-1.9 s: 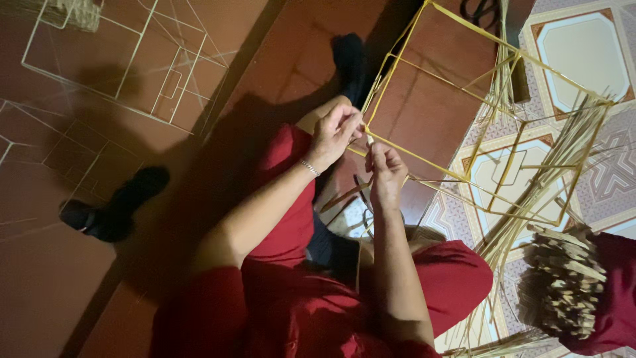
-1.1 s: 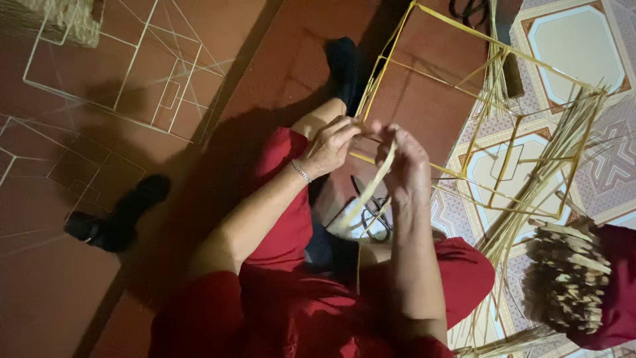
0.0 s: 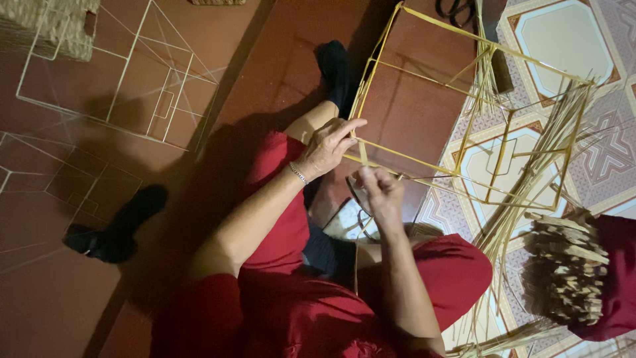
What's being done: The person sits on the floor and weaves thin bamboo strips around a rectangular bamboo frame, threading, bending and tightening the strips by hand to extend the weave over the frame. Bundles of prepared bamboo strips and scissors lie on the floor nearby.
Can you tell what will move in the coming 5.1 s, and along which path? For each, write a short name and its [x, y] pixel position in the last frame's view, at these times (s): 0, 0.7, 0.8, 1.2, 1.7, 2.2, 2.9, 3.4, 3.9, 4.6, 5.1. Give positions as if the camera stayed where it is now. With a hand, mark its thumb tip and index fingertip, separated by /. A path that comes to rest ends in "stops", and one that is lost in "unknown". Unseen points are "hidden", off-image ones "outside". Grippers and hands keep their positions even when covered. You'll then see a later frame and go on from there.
yellow rectangular box frame: [469, 117] [470, 117] [470, 115] [473, 115] [450, 116] [454, 118] [465, 118] [464, 118] [486, 122] stops
short flat wrapping strip: [365, 159] [386, 110] [370, 149] [357, 156] [345, 160] [348, 174] [350, 172] [351, 175] [364, 182] stops
long bamboo strip: hidden hidden hidden hidden hidden hidden [502, 225] [477, 291] [446, 296] [448, 306] [484, 335]
left hand: [353, 139]/[361, 124] [357, 145]/[359, 143] [358, 145]/[360, 144] [345, 142]/[351, 124] [349, 144]/[351, 145] [350, 141]/[349, 141] [353, 141]/[352, 140] [355, 142]/[359, 138] [385, 185]/[391, 181] [450, 305]/[452, 296] [480, 316]/[485, 314]
right hand: [366, 167]/[361, 174] [424, 119]/[393, 132] [397, 140]/[381, 152] [353, 159]/[353, 161] [345, 166]/[351, 171] [503, 238]/[506, 236] [491, 270]/[489, 269] outside outside [454, 305]/[465, 288] [480, 271]/[494, 258]

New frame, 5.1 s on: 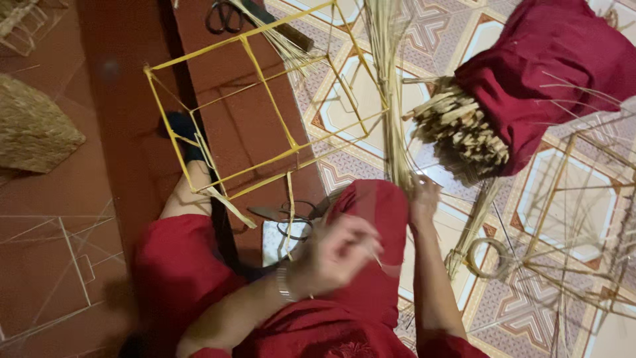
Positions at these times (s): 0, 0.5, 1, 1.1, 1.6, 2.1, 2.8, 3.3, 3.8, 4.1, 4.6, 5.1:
long bamboo strip: [378, 259] [132, 245] [123, 274] [129, 272] [141, 278] [240, 194] [244, 195] [163, 297] [152, 313] [152, 311] [141, 326] [154, 314]
left hand: [364, 246]/[368, 241] [165, 240]/[150, 234] [142, 259]/[145, 250] [152, 257]/[165, 244] [245, 184]/[240, 173] [249, 185]/[249, 175] [257, 188]/[254, 183] [259, 190]/[255, 184] [261, 190]/[259, 188] [259, 189]/[257, 186] [260, 188]/[259, 188] [257, 186]/[257, 178]
right hand: [411, 187]/[411, 169] [350, 194]/[339, 177] [307, 157]/[303, 147] [294, 153]/[298, 140] [270, 170]/[269, 168] [273, 180]/[270, 179] [276, 183]/[275, 185] [275, 185]/[272, 189] [275, 186]/[271, 189] [273, 186]/[270, 190] [275, 185]/[271, 188] [275, 178]/[270, 180]

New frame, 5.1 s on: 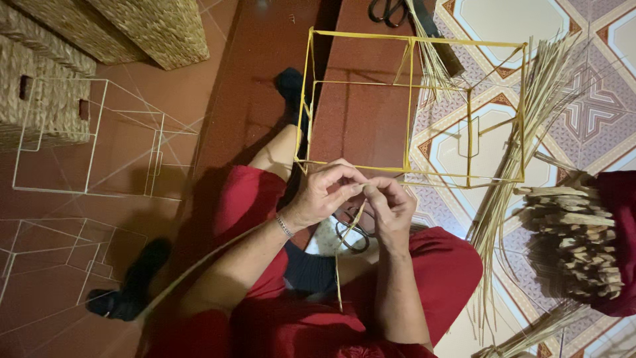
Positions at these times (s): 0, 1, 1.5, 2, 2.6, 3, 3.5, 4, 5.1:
long bamboo strip: [217, 251] [214, 264] [191, 264] [227, 250] [233, 284] [347, 310] [347, 247] [352, 231] [350, 204]
thin bamboo sliver: hidden hidden hidden hidden hidden [394, 258] [396, 208] [433, 168] [385, 165]
left hand: [358, 188]/[361, 181] [358, 189]/[361, 185] [350, 188]/[349, 179] [325, 331]/[320, 325] outside [348, 312]/[323, 300] [343, 252]/[330, 248] [339, 235]/[334, 234] [343, 195]/[335, 198]
right hand: [372, 187]/[366, 186] [370, 189]/[364, 189] [372, 185]/[368, 185] [386, 346]/[381, 344] outside [425, 225]/[422, 224] [432, 167]/[435, 169] [452, 154]/[457, 156] [392, 158]/[390, 164]

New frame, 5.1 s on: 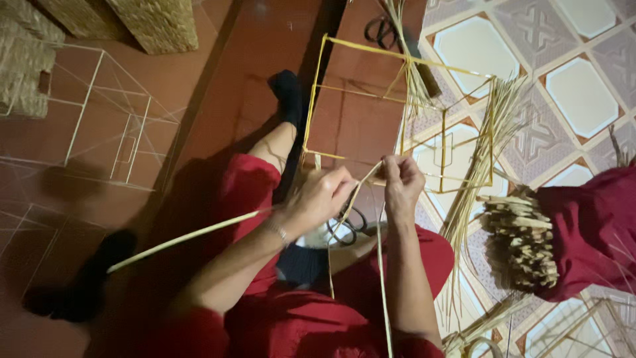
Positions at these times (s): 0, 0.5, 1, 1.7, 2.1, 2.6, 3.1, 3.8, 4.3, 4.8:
long bamboo strip: [353, 194] [371, 167] [382, 185] [387, 210] [384, 201] [377, 138] [399, 218] [374, 322] [386, 282] [381, 283]
thin bamboo sliver: [383, 162] [432, 126] [445, 111] hidden hidden [538, 67] [530, 132] [507, 320] [421, 202] [426, 183]
left hand: [354, 181]/[345, 184] [363, 166]/[351, 168] [365, 153]/[353, 157] [369, 152]/[358, 156] [374, 141]/[364, 149] [373, 135]/[364, 140] [383, 231]/[371, 229] [345, 299]/[328, 284] [356, 253]/[348, 243] [361, 239]/[370, 227]
right hand: [389, 156]/[387, 162] [407, 133]/[408, 138] [430, 117]/[423, 121] [384, 128]/[383, 134] [391, 116]/[394, 120] [380, 128]/[375, 128] [412, 205]/[406, 207] [473, 342]/[457, 338] [439, 192]/[435, 195] [441, 176]/[437, 179]

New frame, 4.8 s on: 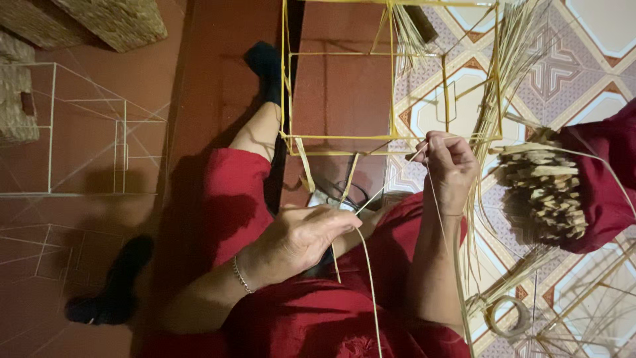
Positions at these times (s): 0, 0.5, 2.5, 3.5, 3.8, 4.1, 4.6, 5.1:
short flat wrapping strip: [305, 165] [305, 165] [305, 165] [310, 141] [316, 143] [317, 142] [317, 138] [318, 133]
long bamboo strip: [371, 278] [344, 296] [152, 76] [295, 61] [298, 71] [294, 85] [292, 82] [291, 89]
thin bamboo sliver: [422, 149] [482, 137] hidden hidden hidden hidden hidden hidden
left hand: [346, 231]/[352, 219] [326, 260]/[336, 231] [130, 66]/[132, 64] [304, 120]/[299, 121] [304, 109]/[302, 114] [297, 123]/[293, 121] [302, 128]/[299, 121] [308, 138]/[301, 124]
right hand: [439, 139]/[435, 144] [473, 138]/[467, 139] [556, 209]/[556, 206] [332, 151]/[326, 156] [341, 150]/[333, 156] [344, 146]/[336, 151] [342, 140]/[332, 143] [334, 103]/[320, 104]

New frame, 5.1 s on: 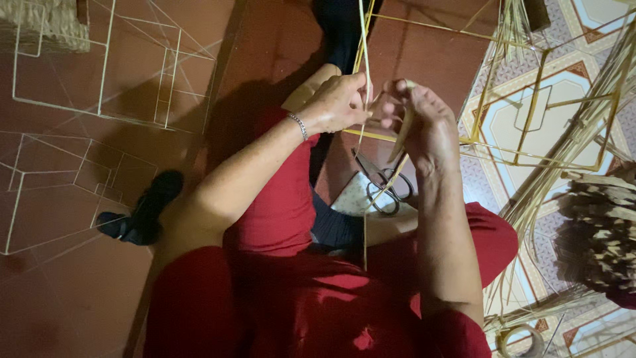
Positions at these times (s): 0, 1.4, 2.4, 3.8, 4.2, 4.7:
short flat wrapping strip: [403, 124] [334, 151] [382, 161] [408, 158] [400, 127] [378, 131]
long bamboo strip: [366, 58] [358, 31] [360, 31] [374, 39] [377, 42] [364, 44]
left hand: [369, 117]/[366, 100] [364, 118]/[365, 109] [365, 121]/[371, 110] [366, 123]/[372, 105] [372, 117]/[376, 120] [357, 94]/[361, 89]
right hand: [418, 87]/[399, 84] [352, 142]/[356, 139] [407, 115]/[394, 121] [409, 122]/[397, 120] [435, 116]/[419, 113] [379, 138]/[381, 142]

